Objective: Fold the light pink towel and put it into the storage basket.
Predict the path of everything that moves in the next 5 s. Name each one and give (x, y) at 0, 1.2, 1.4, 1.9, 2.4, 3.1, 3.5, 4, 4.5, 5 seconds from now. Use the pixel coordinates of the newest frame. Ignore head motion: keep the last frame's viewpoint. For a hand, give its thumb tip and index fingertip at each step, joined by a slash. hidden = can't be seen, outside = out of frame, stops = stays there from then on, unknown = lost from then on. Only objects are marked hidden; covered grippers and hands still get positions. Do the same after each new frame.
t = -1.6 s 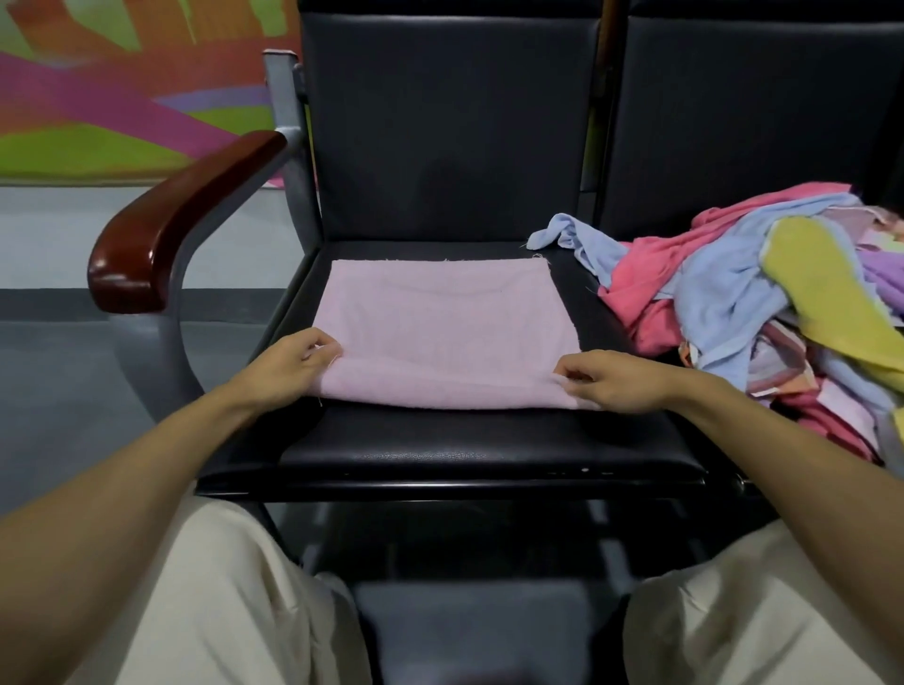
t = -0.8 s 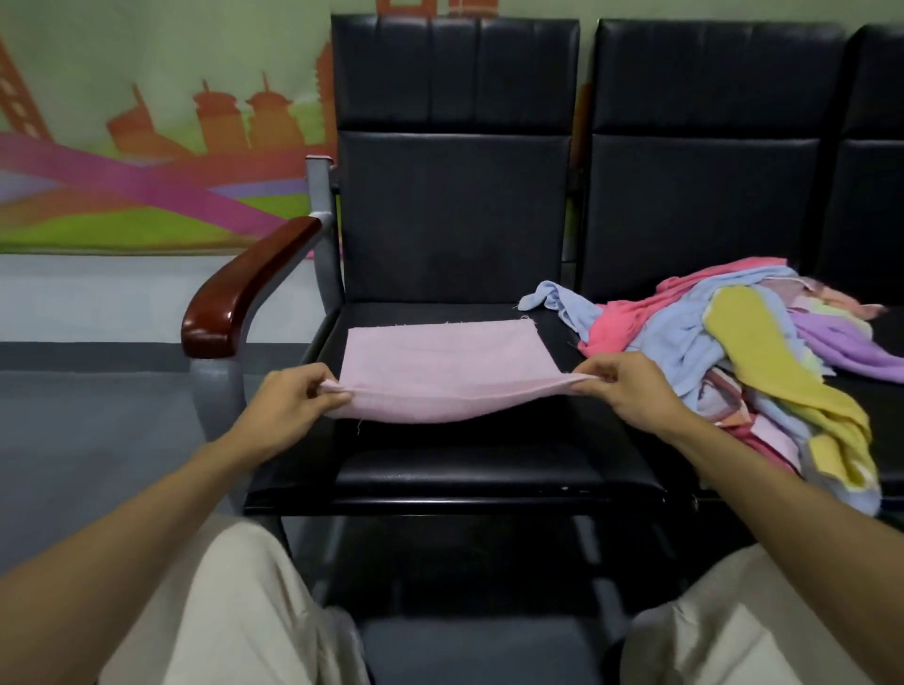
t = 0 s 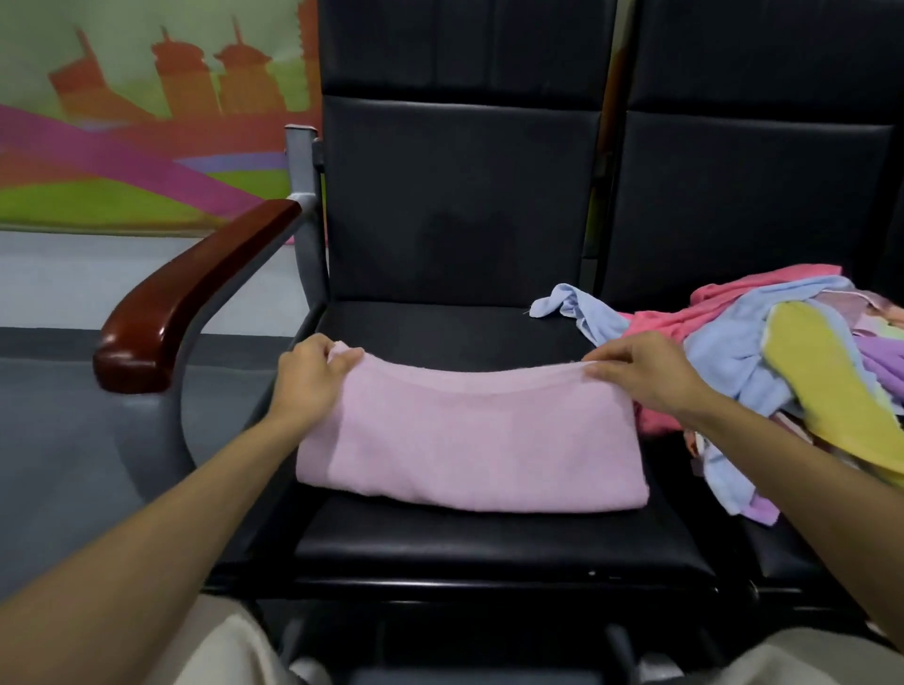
light pink towel: (472, 435) (479, 461) (524, 463) (553, 444) (553, 462) (478, 447) (472, 434) (464, 457) (462, 442) (491, 460)
left hand: (354, 344)/(336, 367) (390, 384)/(387, 397) (442, 344)/(449, 345) (610, 446)/(600, 435) (487, 436)/(501, 433) (409, 504)/(446, 459) (415, 445)/(427, 442) (406, 407)/(413, 406) (425, 398)/(374, 417) (445, 415)/(430, 410)
right hand: (589, 368)/(579, 369) (535, 438)/(529, 432) (607, 401)/(598, 398) (656, 402)/(655, 395) (573, 456)/(571, 468) (524, 413)/(509, 413) (531, 489)/(522, 451) (528, 440)/(516, 436) (519, 435)/(520, 440) (548, 500)/(516, 475)

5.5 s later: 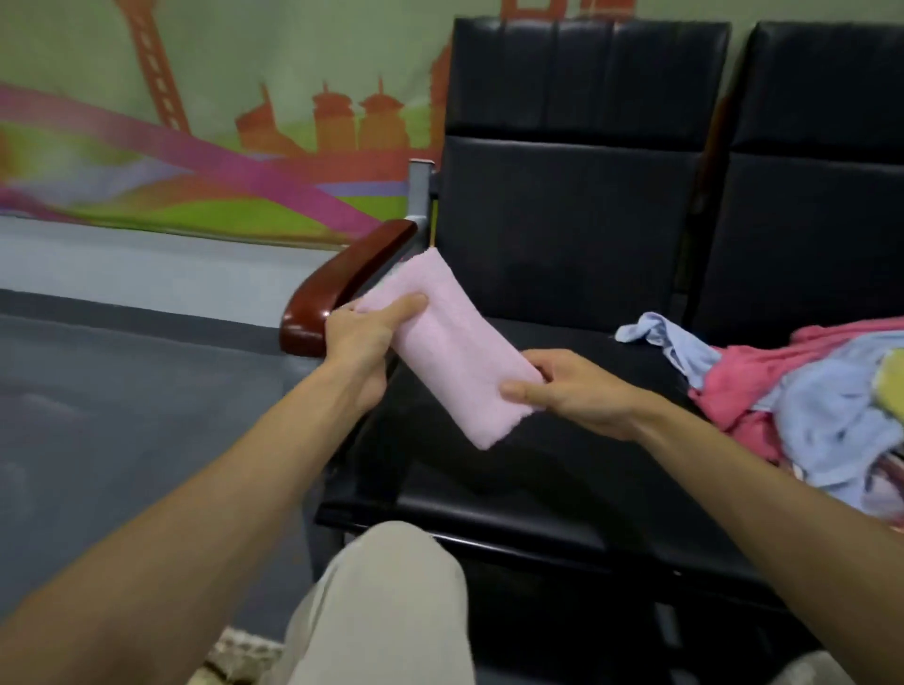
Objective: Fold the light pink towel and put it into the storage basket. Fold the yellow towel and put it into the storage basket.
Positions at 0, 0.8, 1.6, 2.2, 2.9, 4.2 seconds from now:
light pink towel: (452, 347) outside outside hidden hidden hidden
yellow towel: (891, 384) (891, 384) (891, 384) (891, 384) outside (818, 478)
left hand: (429, 298)/(400, 297) outside outside/(125, 678) (674, 441)/(686, 439) (844, 444)/(826, 435) (858, 430)/(789, 429)
right hand: (498, 390)/(494, 383) outside (216, 646)/(212, 649) (781, 459)/(751, 452) outside outside/(901, 381)

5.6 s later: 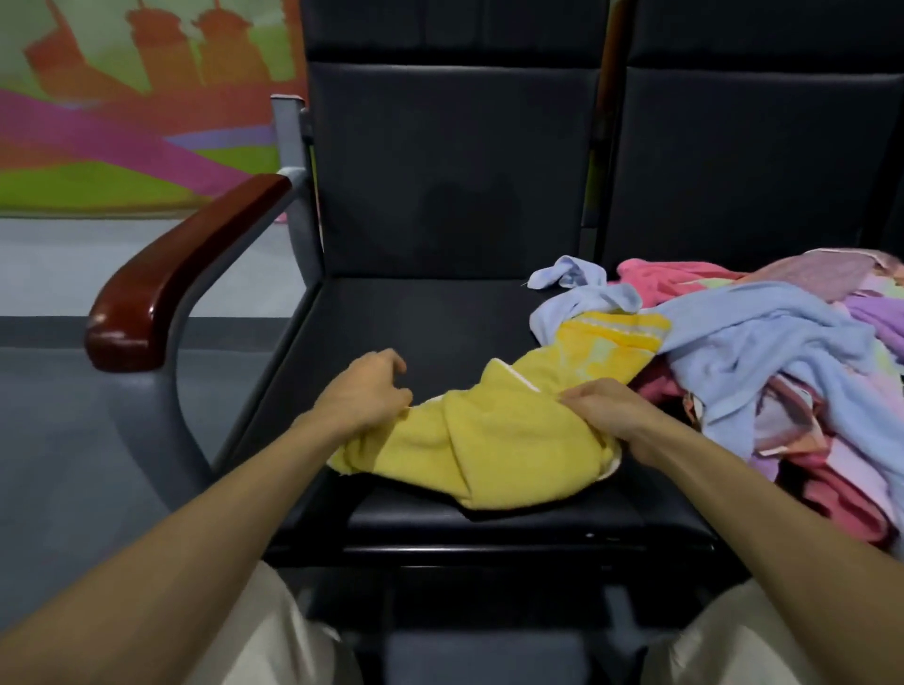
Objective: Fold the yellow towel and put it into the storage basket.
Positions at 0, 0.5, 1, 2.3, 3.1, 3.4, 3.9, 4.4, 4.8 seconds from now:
yellow towel: (501, 431) (506, 430) (471, 438) (503, 368) (448, 344) (450, 345) (468, 428) (455, 468) (430, 442)
left hand: (409, 390)/(405, 373) (459, 364)/(462, 394) (359, 298)/(380, 318) outside (88, 50)/(95, 14) outside/(37, 4) (106, 68)/(128, 112) (298, 310)/(302, 323) (325, 319)/(324, 307)
right hand: (542, 399)/(552, 417) (556, 382)/(556, 387) (564, 388)/(563, 407) outside (745, 43)/outside outside (834, 28)/(807, 65) (600, 306)/(584, 310) (538, 308)/(533, 308)

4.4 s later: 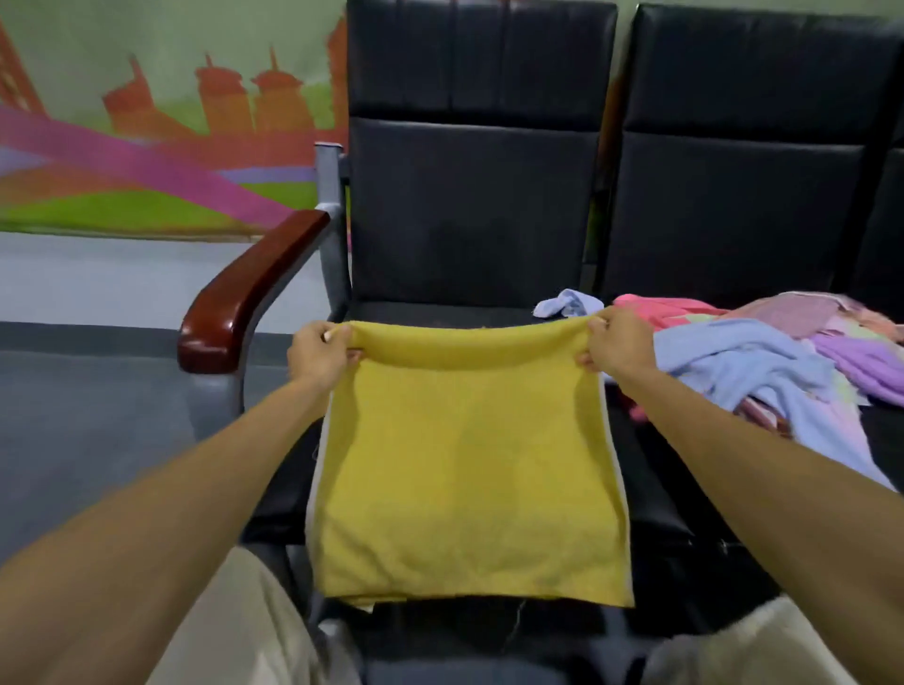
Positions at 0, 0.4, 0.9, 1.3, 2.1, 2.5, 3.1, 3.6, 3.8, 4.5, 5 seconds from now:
yellow towel: (472, 463) (445, 448) (442, 420) (436, 424) (435, 441) (434, 424) (432, 434) (438, 453) (432, 452) (445, 452) (456, 414)
left hand: (345, 327)/(348, 338) (357, 337)/(356, 327) (388, 432)/(386, 426) (338, 502)/(342, 481) (344, 550)/(357, 501) (346, 482)/(344, 484) (347, 521)/(352, 474) (379, 506)/(373, 501) (414, 570)/(403, 524) (324, 468)/(304, 478) (349, 336)/(351, 330)
right hand: (594, 333)/(581, 336) (542, 334)/(537, 334) (517, 417)/(519, 420) (534, 496)/(527, 489) (529, 555)/(520, 491) (542, 479)/(551, 481) (555, 461)/(559, 458) (567, 509)/(561, 500) (557, 499)/(557, 494) (567, 478)/(585, 473) (559, 375)/(560, 372)

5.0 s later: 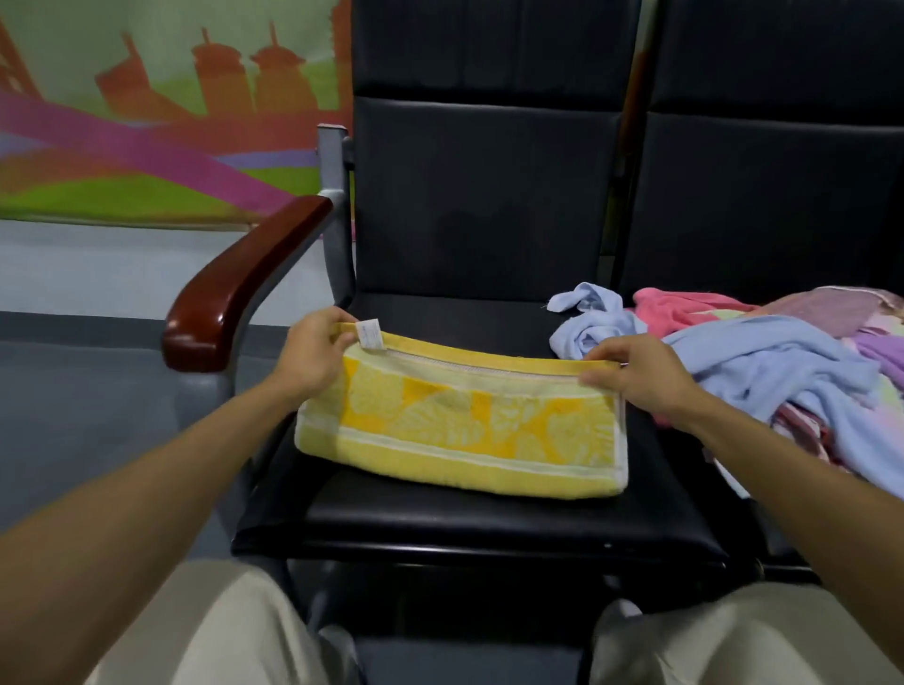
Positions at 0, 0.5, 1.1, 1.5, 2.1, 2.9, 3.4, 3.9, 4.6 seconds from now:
yellow towel: (466, 417) (464, 422) (470, 422) (524, 423) (560, 431) (550, 432) (502, 421) stops
left hand: (351, 331)/(353, 324) (366, 357)/(350, 338) (392, 361)/(394, 356) (537, 346)/(536, 335) (566, 359)/(562, 375) (539, 386)/(558, 385) (481, 423)/(482, 426) (452, 466)/(472, 419) (450, 375)/(440, 370)
right hand: (580, 376)/(581, 372) (558, 387)/(555, 374) (512, 414)/(505, 395) (621, 374)/(608, 363) (602, 421)/(617, 422) (616, 382)/(609, 391) (518, 411)/(532, 410) (542, 481)/(531, 426) (544, 416)/(541, 410)

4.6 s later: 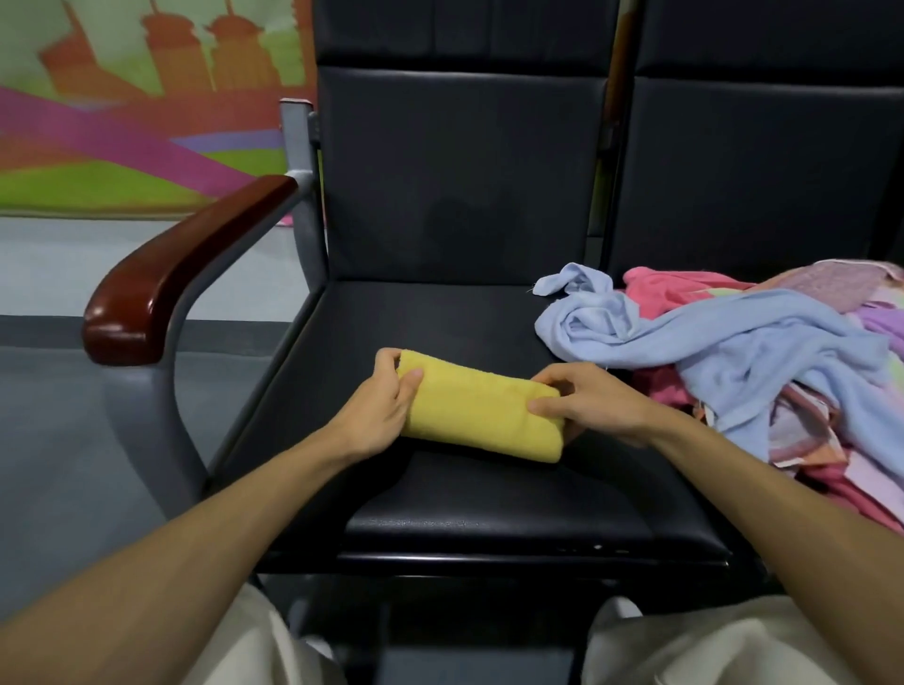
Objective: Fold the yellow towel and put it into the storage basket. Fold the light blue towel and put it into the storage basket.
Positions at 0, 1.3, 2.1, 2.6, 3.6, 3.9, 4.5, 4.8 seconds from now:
yellow towel: (477, 407) (309, 402) outside outside hidden hidden hidden hidden
light blue towel: (734, 342) (734, 342) (734, 342) (734, 342) (734, 342) (734, 342) (707, 338) (616, 366)
left hand: (420, 364)/(411, 359) (246, 322)/(250, 302) outside outside (514, 412)/(519, 393) (611, 363)/(608, 354) (579, 351)/(561, 362) (524, 387)/(501, 406)
right hand: (526, 407)/(524, 400) (372, 437)/(395, 422) outside outside (605, 403)/(583, 400) (689, 372)/(673, 358) (656, 312)/(658, 345) (614, 399)/(628, 403)

